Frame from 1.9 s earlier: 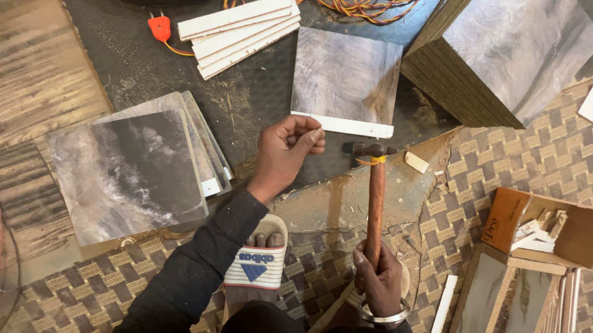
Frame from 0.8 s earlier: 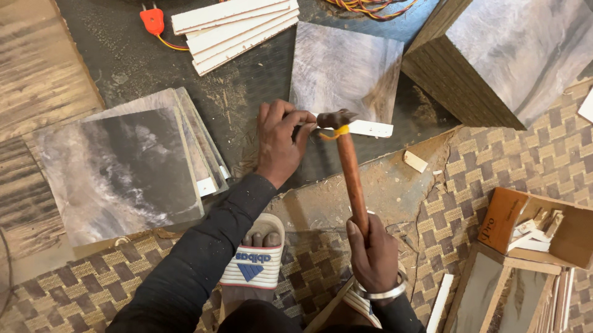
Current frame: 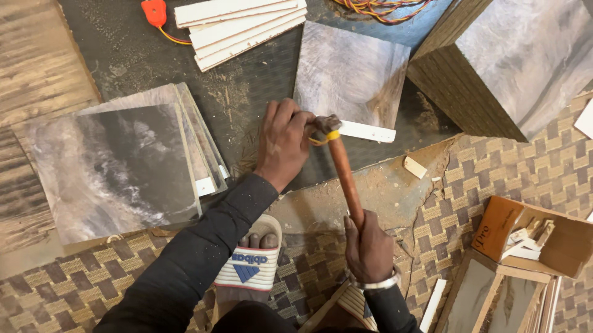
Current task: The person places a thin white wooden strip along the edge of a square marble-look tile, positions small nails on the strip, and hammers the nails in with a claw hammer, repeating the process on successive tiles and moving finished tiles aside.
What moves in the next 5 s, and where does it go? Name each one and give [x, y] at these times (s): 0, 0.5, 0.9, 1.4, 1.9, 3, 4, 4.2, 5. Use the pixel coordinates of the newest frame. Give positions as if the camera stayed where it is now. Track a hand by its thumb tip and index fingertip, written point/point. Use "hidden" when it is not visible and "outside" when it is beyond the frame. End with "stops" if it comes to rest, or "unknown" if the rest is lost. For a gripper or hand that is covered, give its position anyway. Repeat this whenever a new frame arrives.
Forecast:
wooden-handled hammer: [344, 174] [362, 172] [359, 177] [350, 169] [355, 167] [377, 204] [382, 231] stops
marble-look tile with nailed white strip: [351, 80] [351, 80] [351, 80] [351, 80] [351, 80] [351, 80] [367, 102] [370, 120] [396, 188]
left hand: [312, 126]/[311, 122] [317, 126]/[311, 124] [307, 132]/[305, 111] [303, 125]/[304, 109] [304, 124]/[304, 106] [305, 127]/[302, 106] [329, 135]/[316, 127] [320, 150]/[310, 147] [309, 221]/[310, 208]
right hand: [349, 219]/[355, 222] [359, 217]/[365, 221] [357, 221]/[362, 223] [356, 211]/[357, 222] [360, 219]/[361, 226] [364, 229]/[362, 227] [401, 255]/[408, 239] [401, 217]/[401, 194] [409, 225]/[392, 217]

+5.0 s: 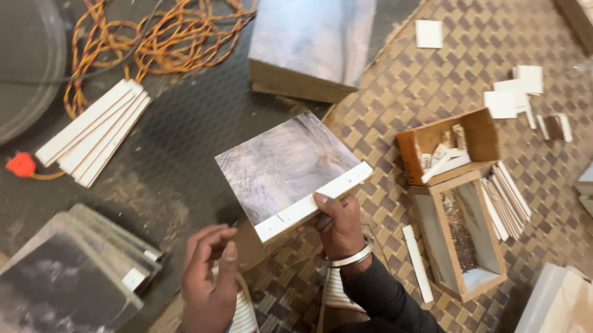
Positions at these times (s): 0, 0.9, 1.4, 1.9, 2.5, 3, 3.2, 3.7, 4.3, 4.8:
marble-look tile with nailed white strip: [292, 174] [234, 170] [8, 329] [54, 286] outside [18, 298] [26, 285] [48, 270] [47, 290] [47, 290]
stack of marble-look tiles with white strips: [69, 277] [69, 277] [69, 277] [69, 277] [69, 277] [69, 277] [34, 315] [55, 283] [70, 280] [70, 280]
left hand: [232, 245]/[233, 234] [236, 226]/[219, 202] outside [26, 298]/outside outside outside outside outside outside [239, 194]/[209, 151]
right hand: [320, 196]/[308, 198] [266, 219]/[264, 204] [233, 238]/[217, 199] [228, 246]/[218, 214] [236, 245]/[226, 213] [192, 267]/[166, 218] [158, 297]/[102, 243] [157, 257]/[121, 224] [217, 218]/[200, 181] [323, 87]/[328, 63]

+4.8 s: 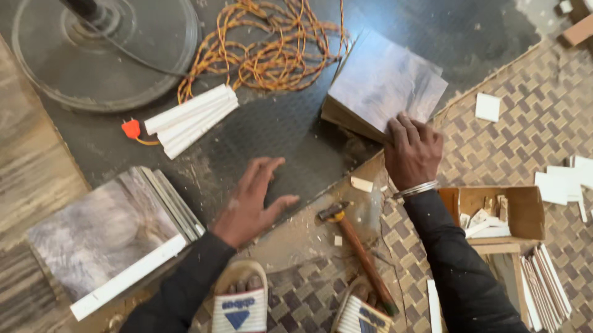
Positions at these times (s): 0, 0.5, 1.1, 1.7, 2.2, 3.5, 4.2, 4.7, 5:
square marble-look tile: [385, 85] [296, 162] [291, 142] [297, 154] [303, 154] [284, 164] stops
white wooden strip with red marks: hidden hidden hidden hidden hidden [278, 156] [297, 200] [289, 203] [287, 208]
left hand: [295, 201]/[281, 160] [232, 178]/[246, 147] [293, 222]/[275, 186] [308, 277]/[303, 251] [272, 217]/[251, 181] [268, 169]/[273, 151] [293, 210]/[298, 190] [284, 217]/[289, 195] [284, 221]/[289, 201]
right hand: [383, 132]/[393, 114] [330, 181]/[329, 177] [318, 177]/[321, 168] [322, 193]/[326, 186] [329, 193]/[336, 181] [454, 207]/[466, 202] [489, 207]/[505, 208] [465, 219]/[482, 203] [476, 248]/[455, 227]

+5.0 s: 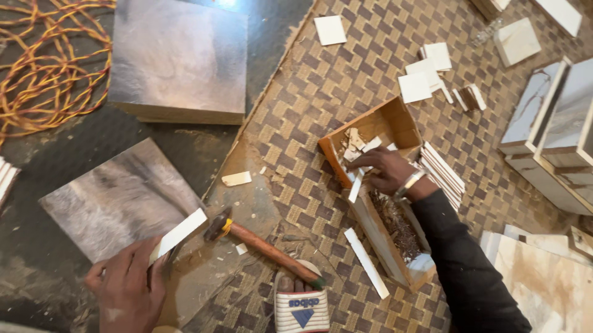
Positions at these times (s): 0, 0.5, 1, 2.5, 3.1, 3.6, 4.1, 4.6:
orange cardboard box: [370, 143] [370, 144] [370, 138] [361, 136] [290, 185] [289, 143] [371, 105] [340, 96]
pile of small wood scraps: [358, 153] [358, 153] [357, 151] [349, 137] [277, 202] [260, 183] [244, 164] [244, 164]
right hand: [368, 177]/[344, 166] [371, 192]/[363, 166] [375, 169]/[371, 165] [356, 168]/[357, 162] [320, 224]/[306, 215] [322, 155]/[310, 133] [386, 128]/[371, 102] [355, 153]/[354, 142]

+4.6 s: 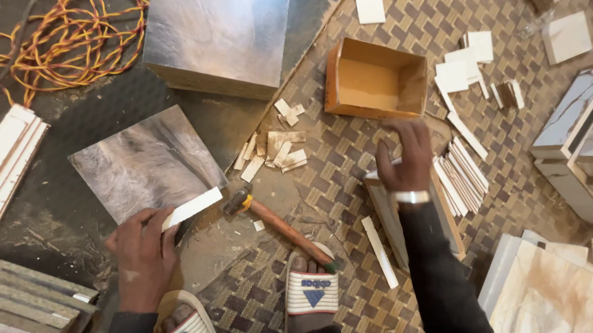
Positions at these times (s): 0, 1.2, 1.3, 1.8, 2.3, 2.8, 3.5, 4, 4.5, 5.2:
white wooden strip with red marks: [171, 218] [161, 217] [162, 213] [161, 202] [156, 201] [174, 196] [174, 194] [182, 197] stops
small wooden spacer piece: hidden hidden hidden [285, 163] [224, 171] [223, 171] [220, 176] [220, 178] [220, 180] hidden
left hand: [174, 230]/[169, 208] [167, 224]/[158, 203] [171, 221]/[163, 200] [176, 209]/[158, 187] [172, 201]/[158, 190] [183, 188]/[182, 172] [197, 191]/[186, 174] [207, 187]/[196, 171] [199, 188]/[193, 172] [209, 193]/[200, 174]
right hand: [385, 141]/[386, 129] [317, 197]/[332, 169] [301, 185]/[315, 156] [283, 169]/[284, 151] [225, 176]/[217, 156] [226, 174]/[219, 151] [225, 175]/[220, 156] [222, 178]/[215, 151] [220, 179]/[213, 154] [221, 176]/[220, 164]

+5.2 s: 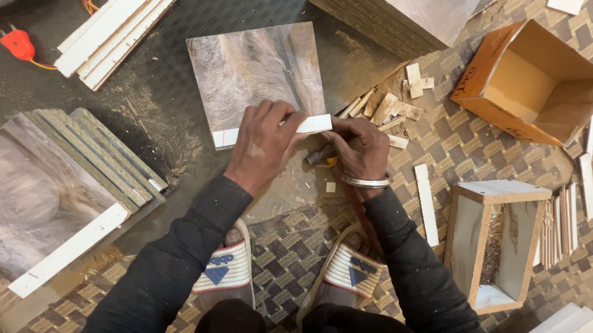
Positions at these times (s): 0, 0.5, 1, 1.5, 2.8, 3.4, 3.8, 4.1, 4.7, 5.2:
wooden-handled hammer: [354, 203] [354, 203] [354, 203] [354, 203] [357, 191] [357, 198] [348, 207] [347, 210] [343, 161] [360, 157]
white wooden strip with red marks: [272, 130] [272, 132] [268, 130] [246, 113] stops
small wooden spacer piece: hidden hidden hidden [308, 123] [340, 127] stops
left hand: [302, 139]/[303, 116] [301, 140]/[306, 118] [298, 138]/[301, 116] [277, 122]/[275, 96] [202, 172]/[205, 155] [237, 169]/[238, 166] [262, 170]/[268, 160] [282, 148]/[284, 141] [296, 106]/[294, 104] [300, 104]/[295, 104]
right hand: [323, 127]/[328, 113] [323, 124]/[326, 112] [320, 127]/[325, 115] [317, 129]/[321, 107] [361, 217]/[374, 200] [362, 225]/[374, 213] [347, 235]/[349, 222] [344, 251]/[341, 232] [346, 200]/[350, 203] [354, 196]/[360, 206]

